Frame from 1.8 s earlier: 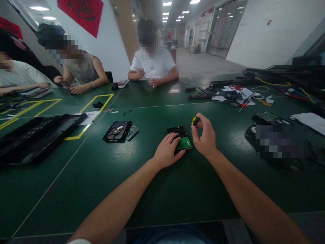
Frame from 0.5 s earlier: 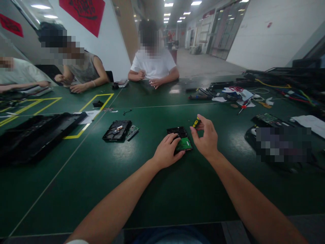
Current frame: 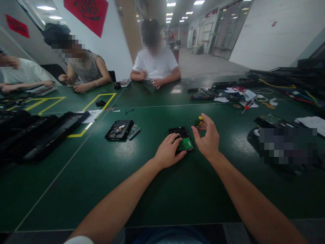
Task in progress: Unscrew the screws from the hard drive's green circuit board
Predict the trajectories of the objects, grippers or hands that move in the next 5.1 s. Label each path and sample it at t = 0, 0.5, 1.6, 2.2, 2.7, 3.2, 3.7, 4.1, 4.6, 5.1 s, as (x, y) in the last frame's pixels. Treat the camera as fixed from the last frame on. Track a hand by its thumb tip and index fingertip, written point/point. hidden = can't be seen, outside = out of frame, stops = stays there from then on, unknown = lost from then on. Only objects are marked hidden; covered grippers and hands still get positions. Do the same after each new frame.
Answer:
right hand: (194, 127)/(201, 114) (195, 127)/(201, 114) (193, 128)/(200, 114) (193, 125)/(198, 112) (195, 127)/(200, 113) (196, 126)/(199, 113) (195, 127)/(202, 113) (196, 127)/(201, 113) (195, 127)/(201, 114) (192, 121)/(194, 116)

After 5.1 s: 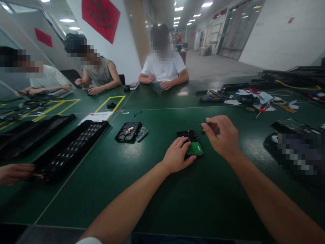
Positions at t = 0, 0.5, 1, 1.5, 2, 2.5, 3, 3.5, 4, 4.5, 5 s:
yellow and black screwdriver: (205, 129) (210, 126) (210, 127) (209, 130) (207, 129) (210, 129) stops
right hand: (203, 126)/(205, 121) (207, 129)/(210, 119) (207, 131)/(210, 119) (204, 133)/(211, 120) (203, 133)/(210, 120) (206, 132)/(210, 120) (206, 133)/(211, 120) (208, 131)/(215, 119) (205, 132)/(214, 121) stops

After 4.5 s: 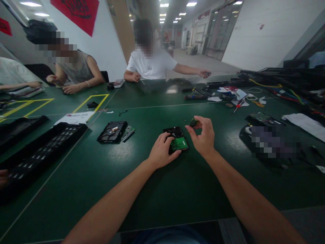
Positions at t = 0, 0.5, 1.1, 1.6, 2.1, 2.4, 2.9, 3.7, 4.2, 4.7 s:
yellow and black screwdriver: (193, 123) (193, 123) (192, 124) (193, 124) (191, 123) (192, 122) (191, 123) (189, 121) (186, 124) (185, 124)
left hand: (180, 151)/(176, 139) (180, 151)/(176, 139) (180, 151)/(176, 139) (180, 151)/(176, 139) (180, 151)/(176, 139) (180, 151)/(176, 139) (180, 151)/(176, 139) (180, 136)/(182, 129) (184, 121)/(192, 117) (184, 119)/(187, 116)
right hand: (188, 127)/(195, 116) (188, 128)/(195, 116) (188, 128)/(195, 115) (188, 128)/(195, 114) (188, 128)/(194, 114) (189, 127)/(195, 113) (190, 128)/(193, 114) (187, 127)/(193, 113) (186, 130)/(189, 115) (185, 130)/(186, 125)

